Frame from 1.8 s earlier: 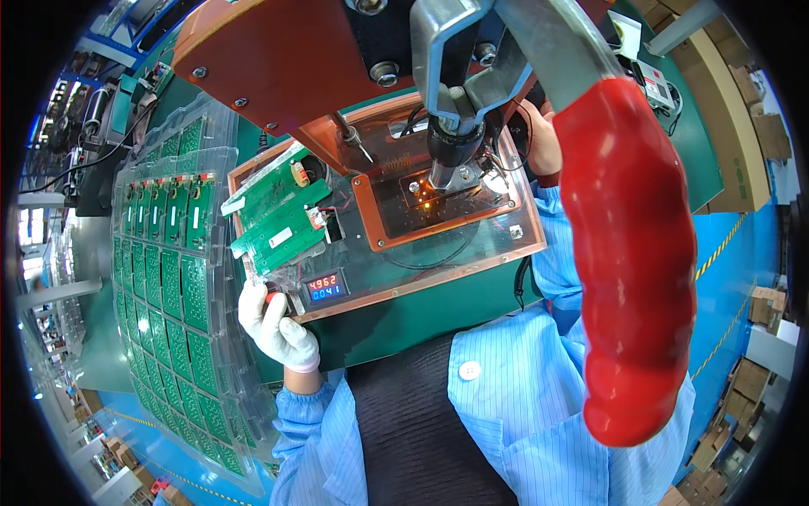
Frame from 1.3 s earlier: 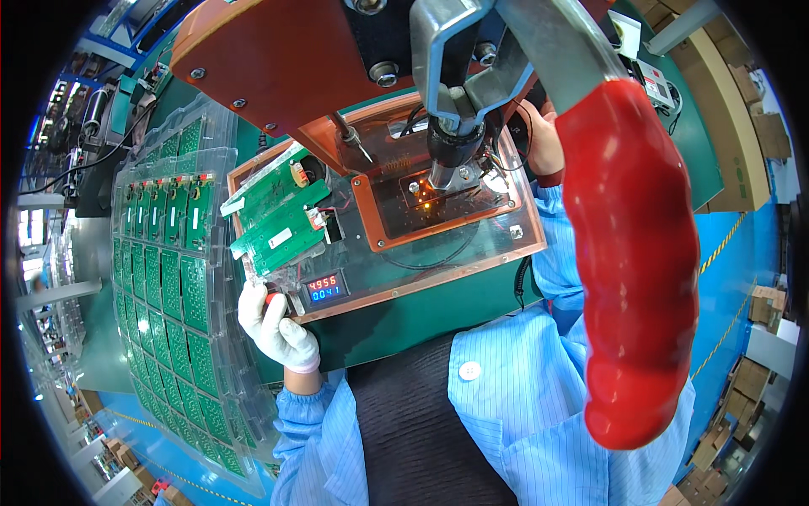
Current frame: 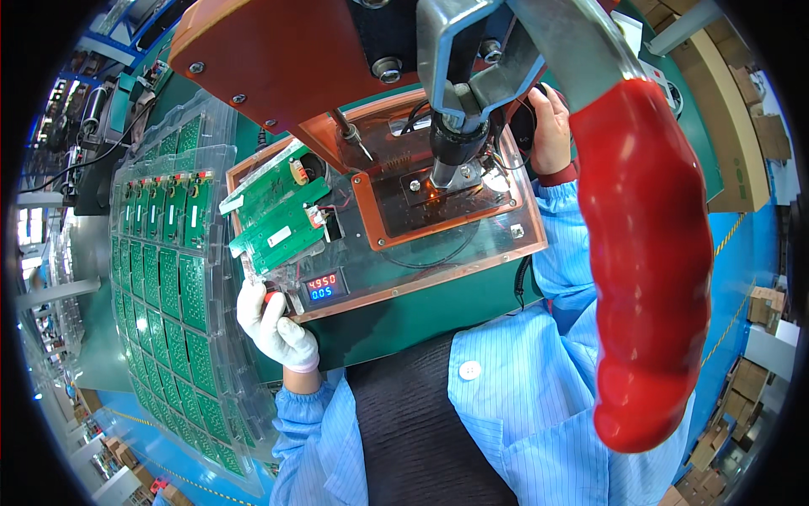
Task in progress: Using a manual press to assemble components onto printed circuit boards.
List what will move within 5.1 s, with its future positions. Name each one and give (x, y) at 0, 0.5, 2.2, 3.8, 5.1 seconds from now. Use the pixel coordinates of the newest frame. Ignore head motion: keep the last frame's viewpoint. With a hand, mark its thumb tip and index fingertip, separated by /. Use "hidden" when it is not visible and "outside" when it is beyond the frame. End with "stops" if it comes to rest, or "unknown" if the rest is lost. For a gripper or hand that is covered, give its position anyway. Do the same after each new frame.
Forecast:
right hand: (535, 87)/(521, 87) (523, 95)/(511, 91) stops

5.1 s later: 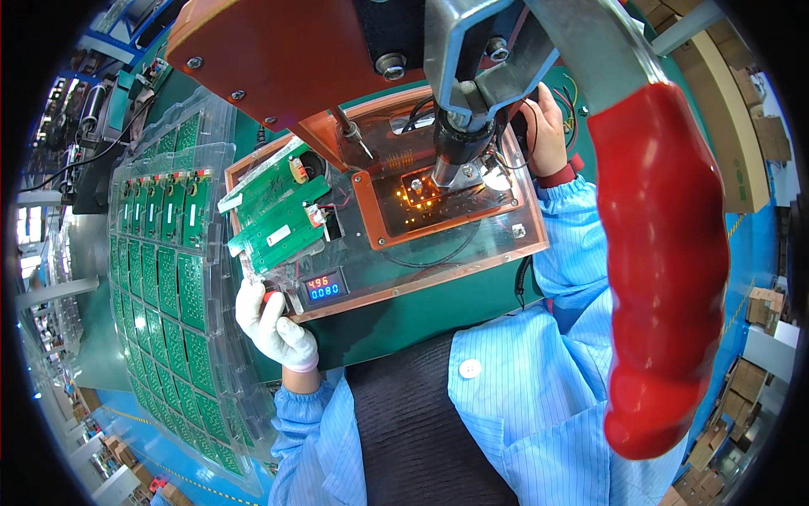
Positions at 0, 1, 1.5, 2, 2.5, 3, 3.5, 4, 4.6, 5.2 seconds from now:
red-handled press lever: (661, 269) (661, 269) (606, 161) hidden hidden hidden hidden hidden hidden hidden
black handheld device: (520, 125) (529, 119) (692, 382) hidden hidden hidden hidden hidden hidden hidden
green circuit board: (439, 200) (439, 200) (439, 200) (439, 200) (439, 189) (104, 209) (121, 201) stops
green circuit board: (115, 257) (115, 257) (115, 257) (115, 257) (115, 257) (116, 253) (116, 249) (117, 246) (114, 250) (292, 254)
left hand: (285, 320)/(279, 294) (287, 318)/(273, 288) (291, 301)/(270, 281) (430, 234)/(420, 184) (415, 227)/(410, 206) (92, 223)/(91, 212) (118, 207)/(113, 199) (126, 251)/(120, 258) (109, 250)/(110, 256) (255, 268)/(272, 236)
right hand: (520, 96)/(513, 83) (556, 82)/(542, 67) (558, 308)/(770, 271) unknown

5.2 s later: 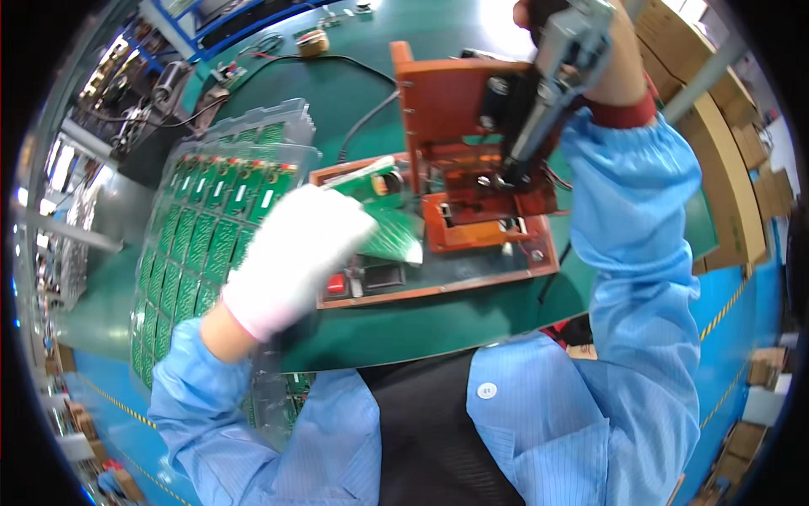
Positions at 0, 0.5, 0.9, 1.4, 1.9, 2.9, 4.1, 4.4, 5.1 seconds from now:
red-handled press lever: hidden hidden hidden (614, 144) (607, 289) stops
black handheld device: (546, 15) (597, 53) (654, 112) (726, 250) (594, 148) (548, 188) hidden hidden hidden
green circuit board: (389, 235) (496, 232) (488, 227) stops
left hand: (344, 247)/(368, 224) (494, 276)/(483, 214) (485, 283)/(474, 229) (427, 290)/(427, 254) (347, 307)/(333, 283) (342, 307)/(337, 286) stops
right hand: outside outside outside (644, 220)/(726, 115) (604, 136)/(581, 128) (556, 171)/(550, 154) (554, 167)/(548, 149) (554, 166)/(548, 149) (550, 159)/(543, 156)

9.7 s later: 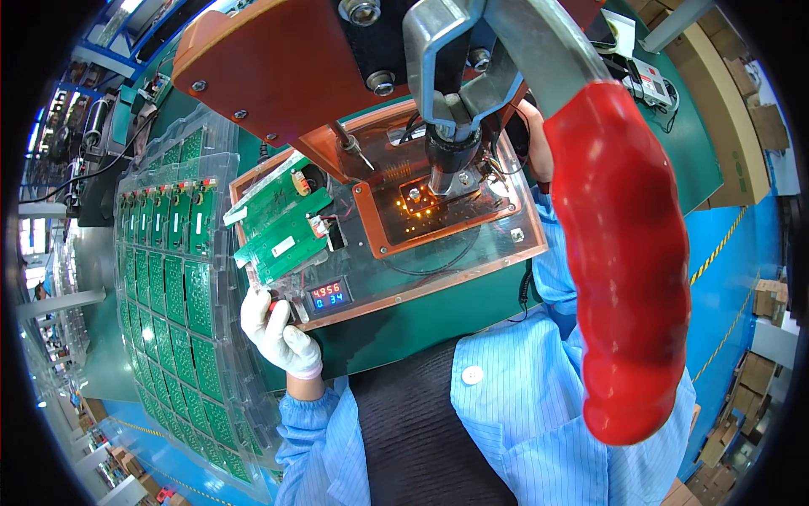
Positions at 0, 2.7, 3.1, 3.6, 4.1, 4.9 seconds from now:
red-handled press lever: (621, 261) (621, 261) (621, 261) (621, 261) (621, 261) (592, 175)
black handheld device: (518, 132) (519, 127) (520, 126) (519, 128) (517, 131) (686, 336)
left hand: (292, 327)/(285, 303) (292, 329)/(285, 303) (292, 328)/(286, 303) (292, 329)/(284, 303) (293, 328)/(284, 300) (288, 313)/(269, 292)
right hand: (522, 99)/(511, 94) (518, 107)/(510, 90) (520, 104)/(513, 88) (520, 103)/(513, 88) (516, 102)/(507, 92) (533, 305)/(758, 144)

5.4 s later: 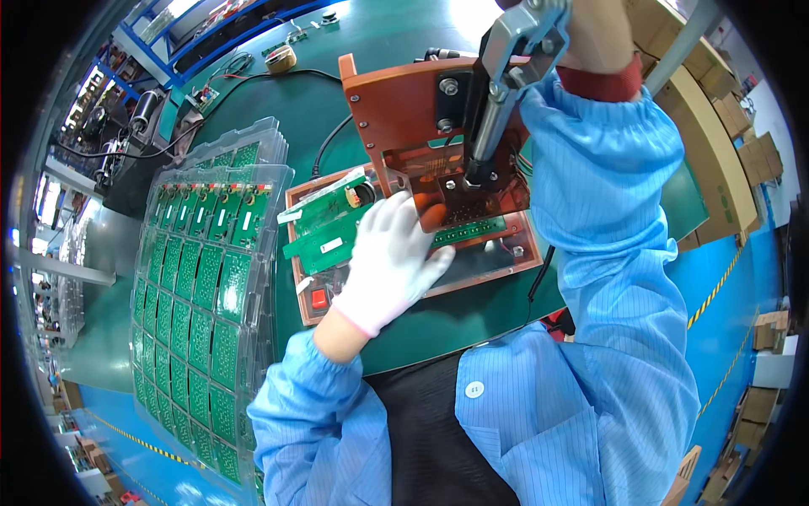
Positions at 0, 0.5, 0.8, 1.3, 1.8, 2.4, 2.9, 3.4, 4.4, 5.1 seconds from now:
red-handled press lever: (556, 90) outside outside outside outside outside hidden hidden (576, 60) (553, 190)
black handheld device: (576, 68) outside (523, 11) (557, 24) (527, 7) (497, 3) hidden hidden (677, 96) hidden
green circuit board: (461, 230) (469, 227) (223, 225) (148, 246) (154, 244) (158, 246) (165, 248) stops
green circuit board: (140, 300) (140, 300) (140, 300) hidden hidden (154, 254) (443, 241) (465, 230) (458, 228) (458, 228)
left hand: (442, 252)/(438, 212) (463, 249)/(470, 234) (226, 219)/(231, 207) (140, 251)/(136, 245) (157, 253)/(151, 255) (141, 253)/(135, 242) (404, 228)/(413, 209) (440, 248)/(433, 228) (437, 292)/(428, 247) (334, 320)/(321, 296)
right hand: outside outside outside outside outside outside outside (489, 4)/outside unknown

